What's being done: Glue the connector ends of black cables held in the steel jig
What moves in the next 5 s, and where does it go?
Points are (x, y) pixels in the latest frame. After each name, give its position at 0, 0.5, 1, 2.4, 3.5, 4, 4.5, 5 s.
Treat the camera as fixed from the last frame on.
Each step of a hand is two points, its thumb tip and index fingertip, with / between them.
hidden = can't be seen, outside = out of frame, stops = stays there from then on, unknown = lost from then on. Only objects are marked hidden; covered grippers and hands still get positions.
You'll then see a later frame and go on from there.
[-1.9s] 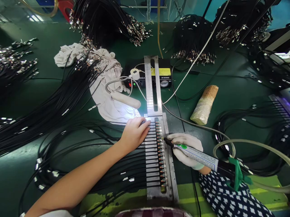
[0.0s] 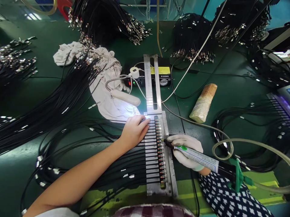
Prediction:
glue dispenser syringe with white label and green adapter: (207, 162) (212, 168) stops
right hand: (173, 150)/(172, 146) (175, 153)/(174, 148) (174, 154)/(173, 150) stops

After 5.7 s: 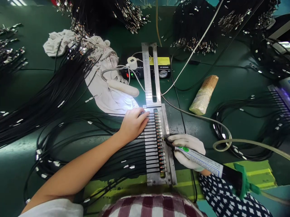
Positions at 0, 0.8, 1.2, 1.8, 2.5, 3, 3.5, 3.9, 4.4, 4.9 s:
glue dispenser syringe with white label and green adapter: (210, 165) (211, 165) (210, 163) (212, 168) (213, 169) (213, 170) (213, 169) (213, 181) stops
right hand: (174, 151)/(173, 146) (175, 152)/(173, 147) (174, 149)/(173, 144) (175, 154)/(174, 149) (175, 156)/(174, 150) (176, 156)/(174, 150) (176, 156)/(175, 149) (174, 162)/(173, 157) stops

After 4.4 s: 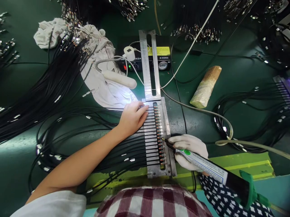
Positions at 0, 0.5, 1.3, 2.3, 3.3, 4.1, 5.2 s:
glue dispenser syringe with white label and green adapter: (214, 172) (215, 173) (219, 176) (217, 183) (224, 192) (220, 190) (223, 192)
right hand: (175, 153)/(174, 149) (176, 154)/(174, 151) (178, 156)/(176, 150) (177, 160)/(175, 157) (179, 163)/(177, 159) (178, 165)/(176, 162) (179, 165)/(177, 160)

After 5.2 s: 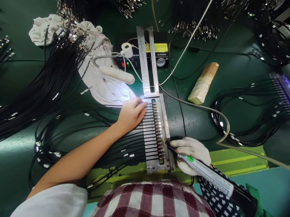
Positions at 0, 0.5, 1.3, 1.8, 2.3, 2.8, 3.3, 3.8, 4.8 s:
glue dispenser syringe with white label and green adapter: (219, 181) (217, 184) (218, 186) (218, 185) (223, 193) (218, 193) (220, 196) (220, 196) (222, 205)
right hand: (177, 158)/(175, 153) (177, 162)/(175, 158) (178, 165)/(175, 160) (177, 162)/(175, 158) (179, 167)/(177, 162) (177, 167)/(175, 163) (179, 169)/(176, 165) (179, 168)/(176, 165) (180, 174)/(177, 170)

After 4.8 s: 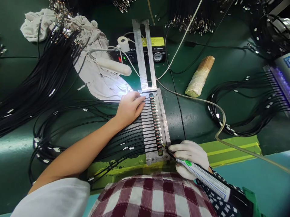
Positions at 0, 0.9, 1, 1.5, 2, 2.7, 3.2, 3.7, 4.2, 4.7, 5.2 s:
glue dispenser syringe with white label and green adapter: (217, 186) (217, 185) (217, 185) (217, 185) (215, 182) (217, 191) (219, 192) (219, 193) (218, 190) (226, 201) (219, 197)
right hand: (178, 162)/(175, 158) (178, 162)/(175, 159) (178, 162)/(175, 159) (179, 162)/(175, 159) (177, 161)/(175, 157) (177, 166)/(175, 161) (179, 167)/(176, 163) (180, 167)/(176, 164) (177, 166)/(175, 162) (182, 171)/(179, 167) (178, 170)/(177, 166)

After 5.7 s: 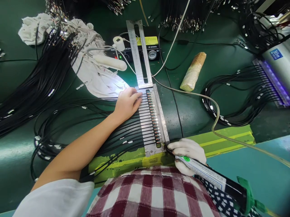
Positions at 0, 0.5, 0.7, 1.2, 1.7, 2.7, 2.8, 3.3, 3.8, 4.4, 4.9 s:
glue dispenser syringe with white label and green adapter: (213, 178) (214, 178) (214, 178) (213, 176) (212, 175) (213, 176) (213, 176) (218, 175) outside outside outside
tape-wrapped brown and cream tube: (193, 72) (193, 72) (193, 72) (193, 72) (193, 72) (193, 72) (193, 72) (193, 72) (193, 72) (210, 75) (179, 89)
left hand: (140, 98)/(143, 95) (141, 98)/(142, 95) (141, 98)/(142, 95) (140, 98)/(142, 95) (140, 98)/(142, 95) (140, 99)/(142, 95) (140, 98)/(142, 95) (141, 98)/(142, 95) (149, 97)/(148, 97) (195, 89)/(207, 70) (154, 116)/(165, 93)
right hand: (176, 158)/(174, 155) (176, 159)/(174, 156) (176, 159)/(174, 156) (175, 159)/(173, 154) (175, 158)/(173, 153) (175, 158)/(174, 154) (175, 159)/(174, 155) (180, 159)/(177, 155) (289, 106)/(269, 97) outside (280, 55)/(243, 52)

